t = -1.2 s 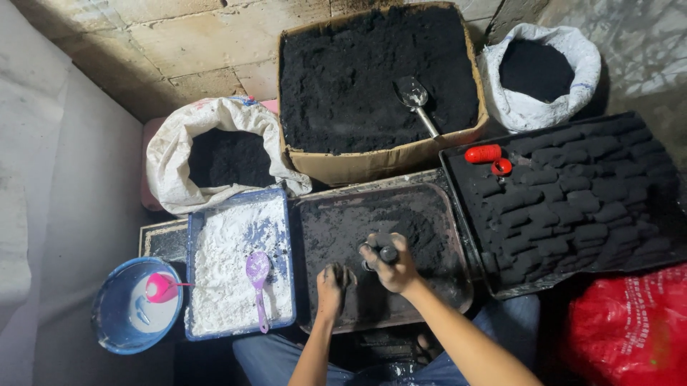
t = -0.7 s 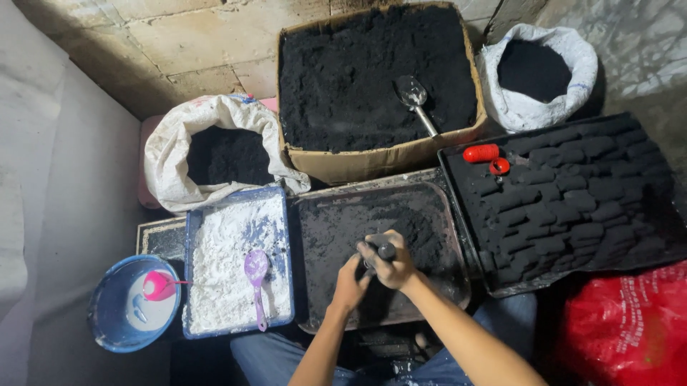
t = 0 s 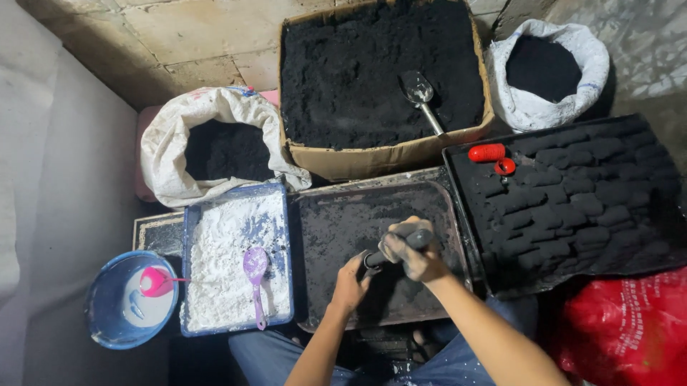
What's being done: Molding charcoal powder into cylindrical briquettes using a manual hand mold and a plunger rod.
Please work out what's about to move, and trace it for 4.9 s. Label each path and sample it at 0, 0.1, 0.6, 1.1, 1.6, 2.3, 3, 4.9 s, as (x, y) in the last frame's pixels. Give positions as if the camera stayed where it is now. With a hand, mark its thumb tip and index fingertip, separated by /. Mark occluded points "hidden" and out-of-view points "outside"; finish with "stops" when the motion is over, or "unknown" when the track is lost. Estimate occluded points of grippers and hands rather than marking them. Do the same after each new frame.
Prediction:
dark plunger rod: (397, 249) (390, 247) (376, 254) (380, 251) (377, 277) (416, 236) (378, 265) (382, 232)
left hand: (370, 275)/(369, 251) (371, 274)/(369, 251) (377, 260)/(380, 249) (380, 263)/(380, 268) (377, 268)/(370, 276) (386, 253)/(374, 259) (376, 250)/(365, 258) (378, 319)/(371, 301)
right hand: (382, 235)/(402, 259) (374, 241)/(388, 262) (352, 249)/(365, 263) (359, 259)/(378, 267) (359, 260)/(363, 272) (403, 230)/(427, 248) (353, 251)/(363, 252) (353, 238)/(377, 248)

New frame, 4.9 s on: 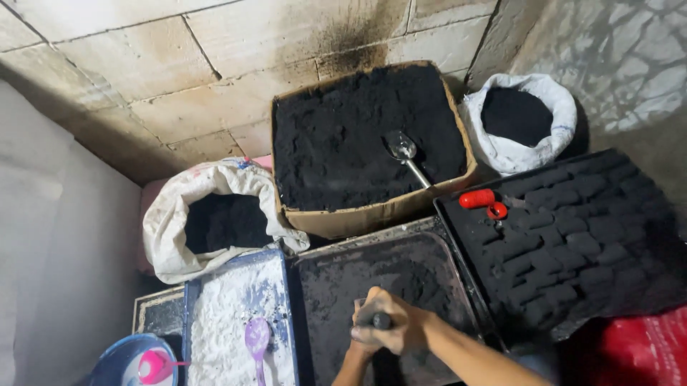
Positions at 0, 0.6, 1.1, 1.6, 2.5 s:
dark plunger rod: (379, 320) (396, 328) (377, 343) (392, 323) (399, 313)
left hand: outside/(383, 372) (395, 329)/(380, 322) (370, 318)/(366, 330) (383, 319)/(371, 325) (387, 318)/(379, 324)
right hand: (350, 330)/(376, 337) (379, 325)/(392, 332) (350, 346)/(371, 357) (368, 329)/(386, 338) (386, 319)/(416, 331)

